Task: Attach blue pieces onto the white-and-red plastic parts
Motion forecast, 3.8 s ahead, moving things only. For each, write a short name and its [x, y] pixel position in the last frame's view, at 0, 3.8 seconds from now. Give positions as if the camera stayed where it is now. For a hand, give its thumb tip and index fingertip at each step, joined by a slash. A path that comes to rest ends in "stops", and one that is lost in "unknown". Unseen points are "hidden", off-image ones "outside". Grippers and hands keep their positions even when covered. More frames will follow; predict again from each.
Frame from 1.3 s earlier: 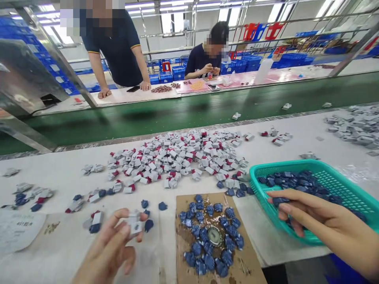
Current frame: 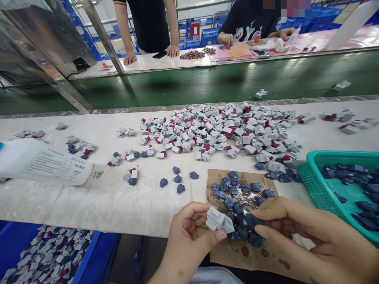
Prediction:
left hand: [234, 229]/[216, 213] [189, 187]/[180, 182]
right hand: [255, 225]/[253, 223] [256, 214]/[247, 215]

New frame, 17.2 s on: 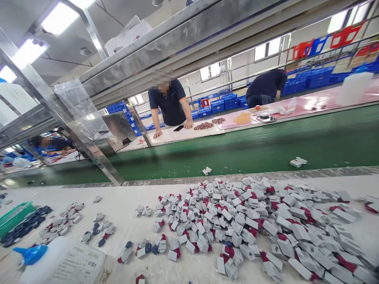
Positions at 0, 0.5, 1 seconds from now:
white-and-red plastic part: [207, 170] [199, 173] [190, 249]

